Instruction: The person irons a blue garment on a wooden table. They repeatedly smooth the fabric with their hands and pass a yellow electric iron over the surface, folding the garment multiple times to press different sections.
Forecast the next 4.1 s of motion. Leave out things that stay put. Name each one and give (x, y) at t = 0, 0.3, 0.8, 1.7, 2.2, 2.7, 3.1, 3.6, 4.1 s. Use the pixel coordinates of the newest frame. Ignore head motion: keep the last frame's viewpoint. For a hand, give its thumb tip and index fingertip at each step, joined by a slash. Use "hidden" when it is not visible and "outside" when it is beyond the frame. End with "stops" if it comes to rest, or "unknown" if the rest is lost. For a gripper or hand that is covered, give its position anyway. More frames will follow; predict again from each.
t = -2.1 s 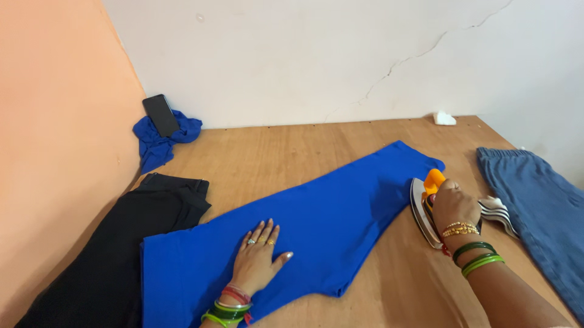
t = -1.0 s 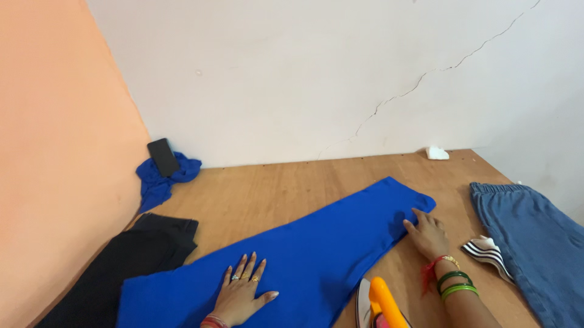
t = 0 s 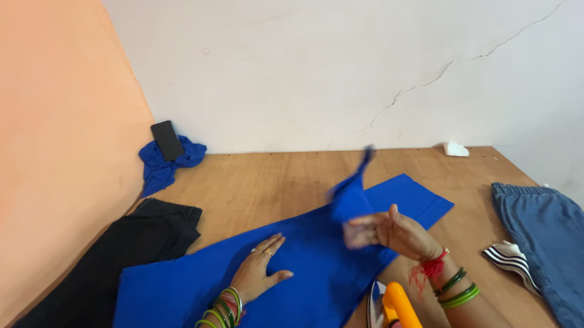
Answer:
yellow electric iron: (394, 308) (394, 308) (394, 308) (394, 308) outside (392, 293) (329, 244) (326, 282) (319, 266)
bright blue trousers: (301, 260) (298, 259) (298, 262) (275, 269) (299, 251) (297, 255) stops
left hand: (291, 275)/(281, 238) (278, 248)/(266, 221) (291, 248)/(291, 230) outside/(26, 320) (314, 320)/(307, 277) (294, 303)/(275, 266) (299, 316)/(274, 265) (298, 314)/(273, 266) (293, 314)/(274, 270)
right hand: (391, 200)/(368, 200) (378, 219)/(375, 215) (381, 222)/(372, 217) (389, 241)/(387, 235) outside/(387, 307) (384, 283)/(366, 258) (330, 233)/(315, 205) (325, 272)/(317, 240) (320, 247)/(317, 228)

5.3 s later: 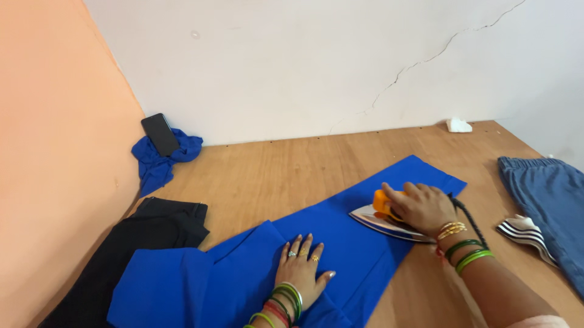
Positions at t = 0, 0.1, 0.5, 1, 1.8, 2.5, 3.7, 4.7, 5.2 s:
yellow electric iron: (389, 217) (399, 200) (429, 170) (409, 205) (418, 171) (376, 201) (404, 179) (414, 219) (353, 244)
left hand: (331, 272)/(319, 242) (332, 272)/(320, 243) (332, 273)/(322, 242) (330, 271)/(320, 241) (329, 274)/(319, 245) (330, 277)/(320, 247) (313, 265)/(295, 235) (330, 293)/(335, 261) (318, 267)/(311, 231)
right hand: (394, 204)/(388, 183) (404, 189)/(401, 169) (438, 156)/(443, 141) (415, 188)/(418, 175) (422, 154)/(430, 145) (368, 188)/(378, 176) (423, 165)/(420, 155) (415, 209)/(430, 196) (359, 234)/(367, 211)

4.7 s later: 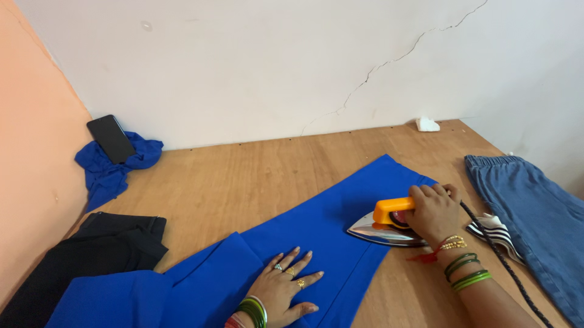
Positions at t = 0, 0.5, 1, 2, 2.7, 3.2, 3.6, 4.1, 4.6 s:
yellow electric iron: (394, 221) (336, 251) (334, 230) (399, 173) (430, 183) (415, 212) (412, 203) (393, 209) (394, 169)
left hand: (316, 307)/(319, 272) (303, 281)/(293, 242) (303, 278)/(287, 238) (307, 284)/(297, 253) (310, 285)/(302, 253) (310, 283)/(303, 252) (311, 281)/(302, 251) (310, 280)/(302, 250) (309, 276)/(302, 247)
right hand: (396, 212)/(410, 199) (342, 242)/(350, 217) (354, 226)/(331, 204) (411, 168)/(404, 148) (443, 178)/(438, 158) (423, 190)/(427, 191) (421, 171)/(424, 174) (399, 182)/(402, 182) (396, 156)/(403, 144)

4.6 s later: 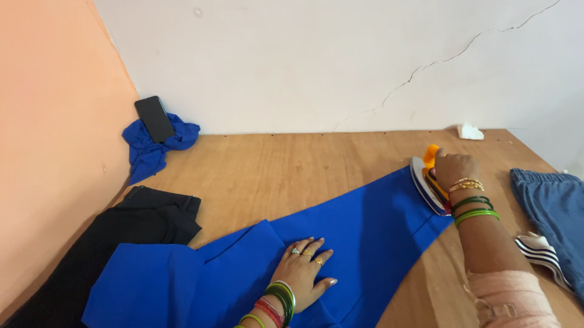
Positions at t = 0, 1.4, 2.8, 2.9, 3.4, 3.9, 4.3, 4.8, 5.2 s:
yellow electric iron: (431, 182) (379, 200) (390, 324) (405, 298) (375, 304) (441, 244) (380, 282) (373, 281) (421, 258)
left hand: (334, 282)/(329, 252) (334, 268)/(310, 232) (320, 254)/(299, 222) (319, 253)/(298, 223) (322, 253)/(305, 228) (321, 263)/(310, 241) (319, 263)/(310, 240) (316, 262)/(311, 241) (283, 277)/(283, 251)
right hand: (434, 168)/(443, 157) (385, 189)/(394, 185) (386, 291)/(386, 269) (406, 278)/(406, 251) (373, 282)/(375, 257) (453, 229)/(451, 214) (383, 259)/(384, 238) (376, 258)/(378, 241) (436, 237)/(430, 225)

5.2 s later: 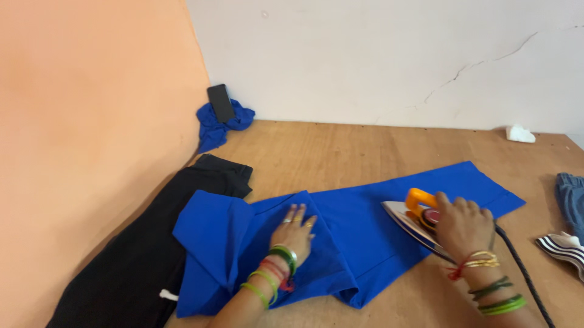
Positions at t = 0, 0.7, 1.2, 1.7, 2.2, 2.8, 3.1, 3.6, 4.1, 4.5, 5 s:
yellow electric iron: (425, 221) outside (407, 306) stops
bright blue trousers: (324, 237) (329, 233) (336, 232) (337, 235) (334, 232) (338, 239) (321, 230) (315, 223) (314, 225) (315, 222) (311, 224)
left hand: (310, 234)/(312, 215) (333, 155)/(339, 115) (331, 298)/(348, 259) (290, 289)/(292, 268) (238, 267)/(246, 255) (167, 253)/(178, 235) (154, 172)/(144, 171) (298, 259)/(299, 230) (307, 210)/(300, 189) (326, 230)/(320, 207) (370, 256)/(365, 229)
right hand: (444, 211)/(441, 202) (425, 319)/(406, 292) (483, 221)/(493, 212) (480, 206)/(484, 190) (463, 237)/(453, 219) (521, 201)/(517, 195) (529, 173)/(528, 173) (468, 225)/(481, 209) (487, 226)/(489, 219) (493, 238)/(480, 225) (488, 235)/(483, 233)

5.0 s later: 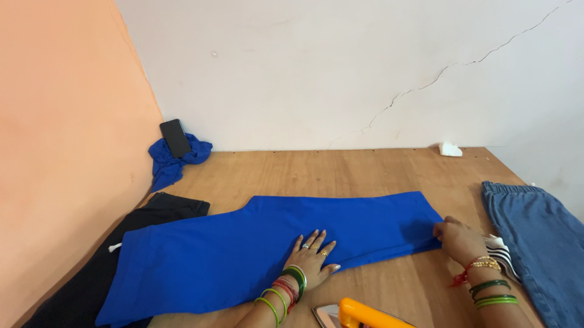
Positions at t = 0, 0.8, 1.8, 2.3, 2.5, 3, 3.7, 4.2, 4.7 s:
yellow electric iron: (363, 316) (363, 316) (312, 245) (302, 232) (303, 244) (331, 237) (405, 220) (421, 230) (421, 223)
bright blue trousers: (283, 241) (284, 241) (261, 241) stops
left hand: (337, 267)/(333, 242) (261, 207)/(233, 197) (277, 277)/(270, 251) (276, 268)/(265, 249) (276, 271)/(267, 250) (281, 279)/(274, 258) (294, 297)/(296, 274) (286, 287)/(289, 278) (280, 293)/(280, 287)
right hand: (441, 236)/(438, 235) (390, 313)/(367, 284) (328, 228)/(315, 217) (311, 224)/(312, 210) (312, 233)/(315, 220) (338, 227)/(342, 214) (412, 212)/(425, 209) (428, 216)/(440, 210) (425, 216)/(434, 208)

